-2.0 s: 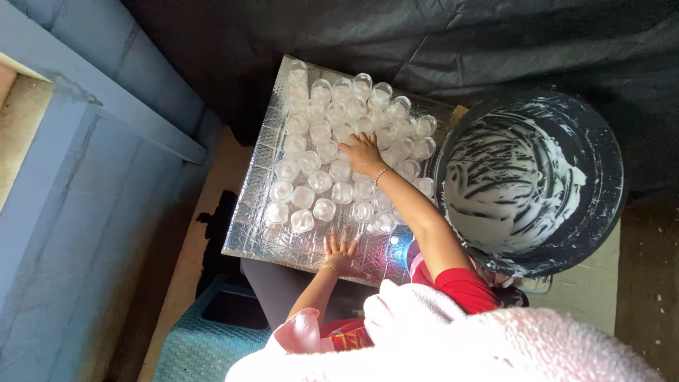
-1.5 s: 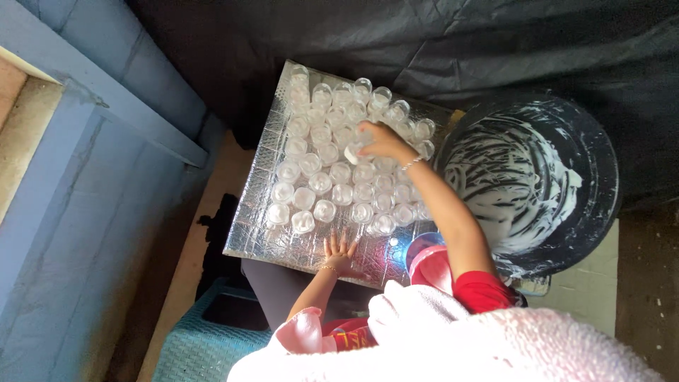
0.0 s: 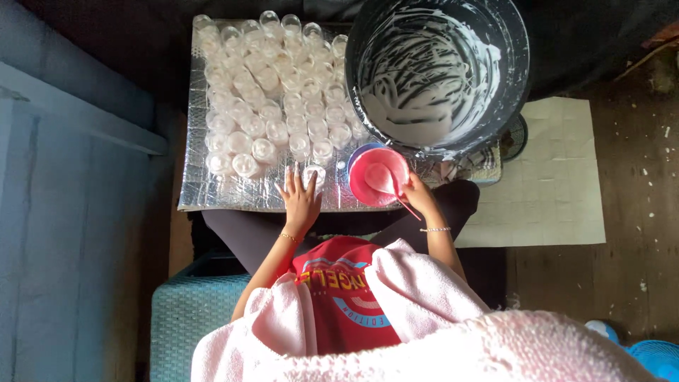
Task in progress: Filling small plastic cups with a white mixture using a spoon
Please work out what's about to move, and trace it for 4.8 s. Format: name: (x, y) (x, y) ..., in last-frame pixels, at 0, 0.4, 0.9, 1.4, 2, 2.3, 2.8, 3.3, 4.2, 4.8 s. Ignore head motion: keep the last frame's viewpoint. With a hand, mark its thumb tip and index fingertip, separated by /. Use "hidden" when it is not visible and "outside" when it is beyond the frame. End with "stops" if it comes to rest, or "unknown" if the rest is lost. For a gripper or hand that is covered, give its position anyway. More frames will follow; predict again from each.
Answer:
pink plastic funnel: (379, 176) (383, 175) (342, 164) (320, 169) (314, 170) (311, 166) stops
pink plastic spoon: (390, 189) (395, 190) (360, 185) (339, 184) (331, 177) (422, 110) (393, 101) (419, 117) (391, 108) (389, 110)
left hand: (322, 195)/(316, 173) (316, 192)/(306, 177) (283, 177)/(287, 174) (296, 176)/(287, 174) (295, 177)/(284, 180) (273, 184)/(274, 189) (237, 205)/(242, 210) (248, 198)/(249, 202) (251, 205)/(252, 210) (252, 210)/(253, 215)
right hand: (399, 185)/(405, 170) (409, 183)/(414, 166) (366, 173)/(368, 156) (342, 176)/(349, 163) (347, 183)/(349, 183) (423, 132)/(424, 126) (401, 106)/(394, 106) (423, 115)/(433, 117) (400, 116)/(400, 113) (397, 120)/(398, 117)

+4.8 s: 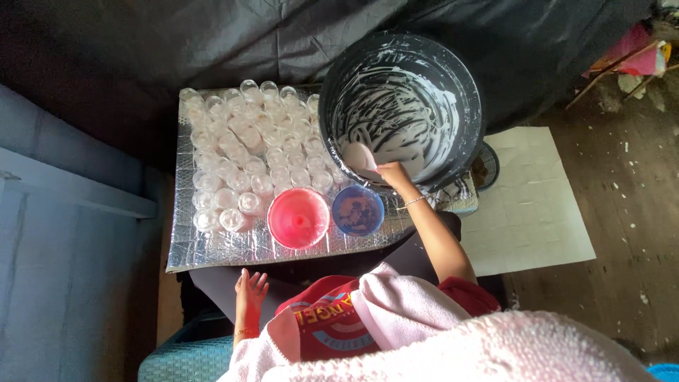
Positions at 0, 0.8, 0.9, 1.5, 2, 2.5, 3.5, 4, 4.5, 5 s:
pink plastic spoon: (366, 161) (328, 197) (321, 209) (320, 219) (330, 197) (389, 177) (315, 232) (304, 210) (312, 226) (304, 213)
left hand: (244, 269)/(244, 275) (292, 251)/(286, 239) (295, 248)/(289, 241) stops
right hand: (375, 169)/(375, 167) (351, 205)/(347, 198) (343, 216)/(339, 209) (333, 228)/(329, 222) (356, 210)/(350, 203) (400, 207)/(399, 189) (329, 233)/(330, 236) (318, 219)/(313, 212) (329, 228)/(326, 228) (324, 223)/(315, 215)

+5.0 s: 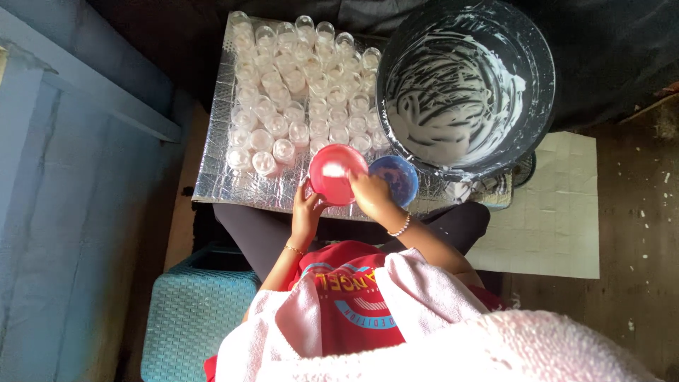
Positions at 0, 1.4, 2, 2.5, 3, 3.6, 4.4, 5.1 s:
pink plastic spoon: (341, 171) (336, 169) (341, 186) (342, 177) (334, 182) (333, 183) (339, 185) (341, 190)
right hand: (359, 185)/(351, 176) (346, 174)/(345, 174) (345, 191)/(350, 194) (354, 187)/(355, 194) (346, 177)/(352, 190) (337, 179)/(344, 182) (344, 191)/(351, 196) (354, 193)/(354, 198)

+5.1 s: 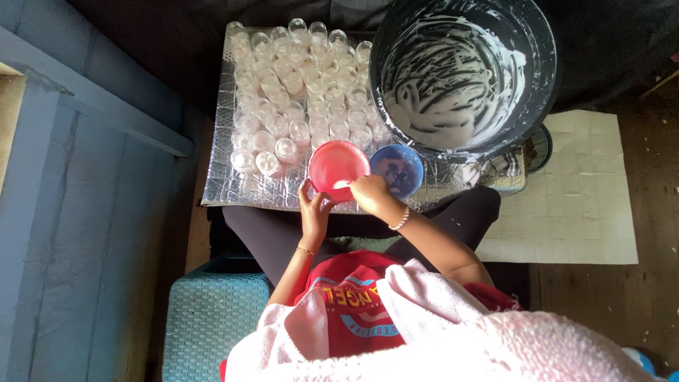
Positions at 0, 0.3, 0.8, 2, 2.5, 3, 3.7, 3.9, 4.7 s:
pink plastic spoon: (346, 184) (345, 180) (347, 179) (340, 172) (330, 162) (332, 178) (338, 163) (347, 181) (344, 161)
left hand: (336, 202)/(329, 197) (336, 201)/(329, 197) (335, 201)/(328, 197) (331, 201)/(324, 197) (325, 198)/(318, 192) stops
right hand: (358, 185)/(360, 191) (353, 186)/(355, 187) (361, 182)/(359, 185) (355, 180)/(356, 184) (341, 162)/(345, 169) (333, 173)/(341, 176) (349, 170)/(351, 172) (358, 182)/(361, 192) (371, 179)/(368, 181)

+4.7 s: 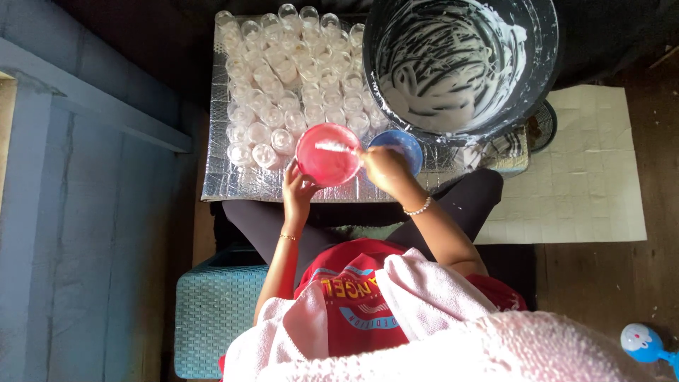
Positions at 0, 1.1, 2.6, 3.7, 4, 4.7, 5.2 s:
pink plastic spoon: (341, 149) (344, 139) (341, 158) (341, 161) (334, 172) (341, 164) (337, 156)
right hand: (369, 166)/(366, 168) (370, 164)/(359, 152) (350, 167)/(353, 171) (348, 158)/(355, 159) (343, 170)/(349, 171) (346, 156)/(359, 162) (352, 171)/(352, 162)

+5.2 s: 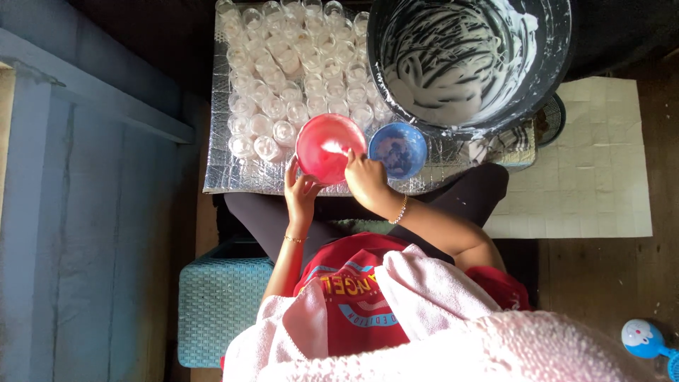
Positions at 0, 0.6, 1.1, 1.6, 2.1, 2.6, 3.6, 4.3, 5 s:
right hand: (354, 164)/(353, 155) (353, 172)/(349, 164) (355, 164)/(350, 160) (355, 154)/(361, 161) (355, 147)/(364, 153) (358, 151)/(366, 157) (355, 162)/(355, 159) (357, 168)/(356, 163) (361, 150)/(359, 152)

